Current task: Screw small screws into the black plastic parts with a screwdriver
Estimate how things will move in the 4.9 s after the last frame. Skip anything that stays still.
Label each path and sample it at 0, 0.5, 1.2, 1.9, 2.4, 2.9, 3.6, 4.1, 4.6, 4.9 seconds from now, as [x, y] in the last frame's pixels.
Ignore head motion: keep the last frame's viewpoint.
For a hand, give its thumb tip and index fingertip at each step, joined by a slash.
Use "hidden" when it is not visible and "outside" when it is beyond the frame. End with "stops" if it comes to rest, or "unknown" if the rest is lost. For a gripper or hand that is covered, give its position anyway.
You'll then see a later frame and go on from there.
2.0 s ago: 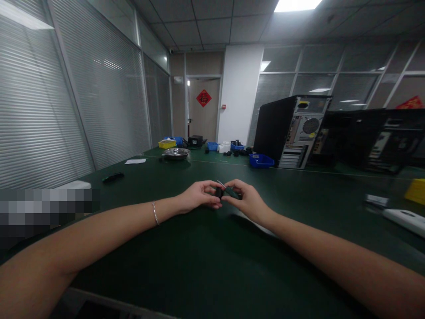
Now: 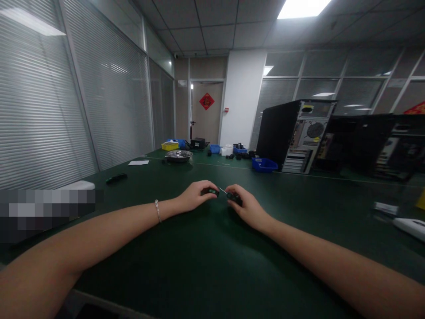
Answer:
right hand: [229, 201]/[225, 194] [233, 192]/[231, 182] [228, 200]/[221, 193] stops

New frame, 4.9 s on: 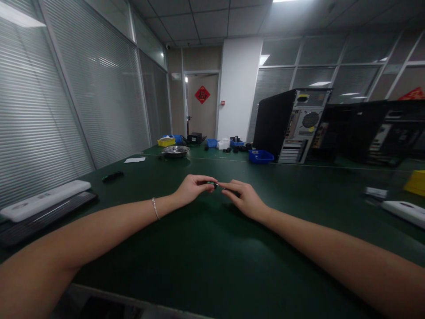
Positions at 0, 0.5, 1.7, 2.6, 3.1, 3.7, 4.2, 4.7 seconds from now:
small green-black screwdriver: [230, 191] [230, 190] [233, 189] [229, 200] [226, 205] [230, 190] [228, 191] [226, 198]
small black plastic part: [212, 184] [213, 184] [213, 201] [207, 199] [212, 190] [219, 189] [197, 164] hidden
left hand: [214, 188]/[218, 182] [215, 186]/[217, 180] [217, 201]/[224, 207] [208, 212]/[218, 200] [213, 200]/[219, 187] [221, 194]/[224, 186] [196, 165]/[200, 165] unknown
right hand: [225, 192]/[218, 185] [225, 192]/[218, 183] [227, 190]/[220, 182] [224, 213]/[222, 205] [220, 214]/[222, 208] [222, 197]/[222, 190] [223, 197]/[218, 185] [223, 202]/[218, 197]

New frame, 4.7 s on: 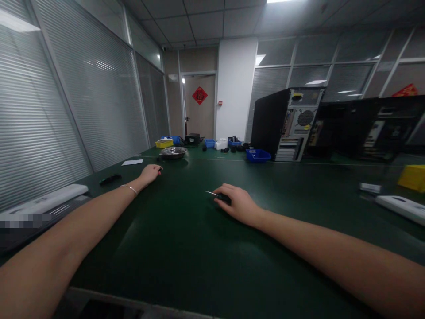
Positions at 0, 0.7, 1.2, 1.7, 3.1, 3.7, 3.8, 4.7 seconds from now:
small green-black screwdriver: [222, 198] [225, 188] stops
right hand: [218, 201]/[213, 197] [222, 192]/[216, 185] [222, 194]/[216, 187] [222, 194]/[213, 185] [220, 193]/[213, 189] [223, 190]/[215, 182] stops

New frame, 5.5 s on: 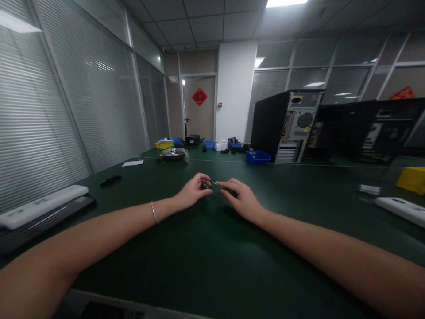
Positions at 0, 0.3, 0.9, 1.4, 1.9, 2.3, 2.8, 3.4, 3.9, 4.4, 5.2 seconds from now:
small green-black screwdriver: [228, 190] [227, 191] [227, 191] [228, 191] [227, 191] [229, 191] [230, 191] [230, 190] [229, 198] [228, 198] [227, 187]
small black plastic part: [207, 184] [208, 185] [208, 186] [210, 186] [211, 188] [209, 197] [213, 204] [213, 208] [209, 196] [211, 191] [213, 190]
left hand: [214, 192]/[213, 181] [214, 193]/[215, 184] [214, 191]/[216, 182] [212, 188]/[216, 183] [212, 187]/[215, 183] [211, 192]/[217, 196] [216, 201]/[221, 205] [218, 202]/[220, 202] [210, 205]/[215, 193] [212, 200]/[216, 186] [217, 201]/[217, 186]
right hand: [224, 192]/[216, 184] [223, 192]/[216, 185] [223, 193]/[217, 186] [224, 194]/[217, 188] [223, 193]/[217, 188] [224, 192]/[218, 187] [225, 192]/[218, 187] [225, 192]/[218, 187] [224, 214]/[219, 203] [224, 208]/[221, 200] [217, 191]/[218, 186]

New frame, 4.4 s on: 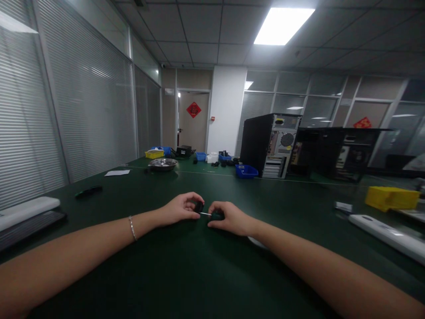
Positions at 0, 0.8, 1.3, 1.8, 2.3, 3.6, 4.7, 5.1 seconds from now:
small green-black screwdriver: [215, 215] [215, 204] [216, 201] [218, 199] [215, 205] [212, 209] [213, 211] [216, 206]
small black plastic part: [199, 207] [201, 207] [202, 205] [200, 206] [203, 209] [196, 192] hidden hidden
left hand: [199, 218]/[204, 203] [204, 219]/[205, 202] [205, 217]/[204, 202] [204, 217]/[203, 201] [204, 220]/[207, 203] [195, 196]/[200, 194] [197, 212]/[199, 210] [197, 216]/[201, 212]
right hand: [211, 227]/[208, 218] [204, 209]/[206, 203] [207, 206]/[210, 200] [209, 204]/[214, 197] [205, 216]/[210, 206] [204, 216]/[203, 205] [210, 217]/[205, 205] [212, 212]/[206, 202]

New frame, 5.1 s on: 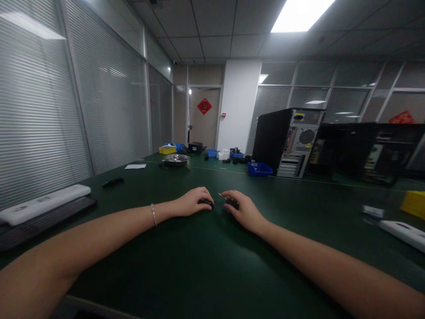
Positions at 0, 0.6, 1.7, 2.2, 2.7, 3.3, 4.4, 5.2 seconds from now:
left hand: [212, 209]/[216, 206] [213, 203]/[216, 199] [215, 205]/[219, 200] [216, 207]/[220, 202] [216, 206]/[220, 201] stops
right hand: [227, 206]/[221, 197] [224, 205]/[217, 197] [225, 207]/[218, 200] [225, 207]/[220, 206] [225, 206]/[217, 203] stops

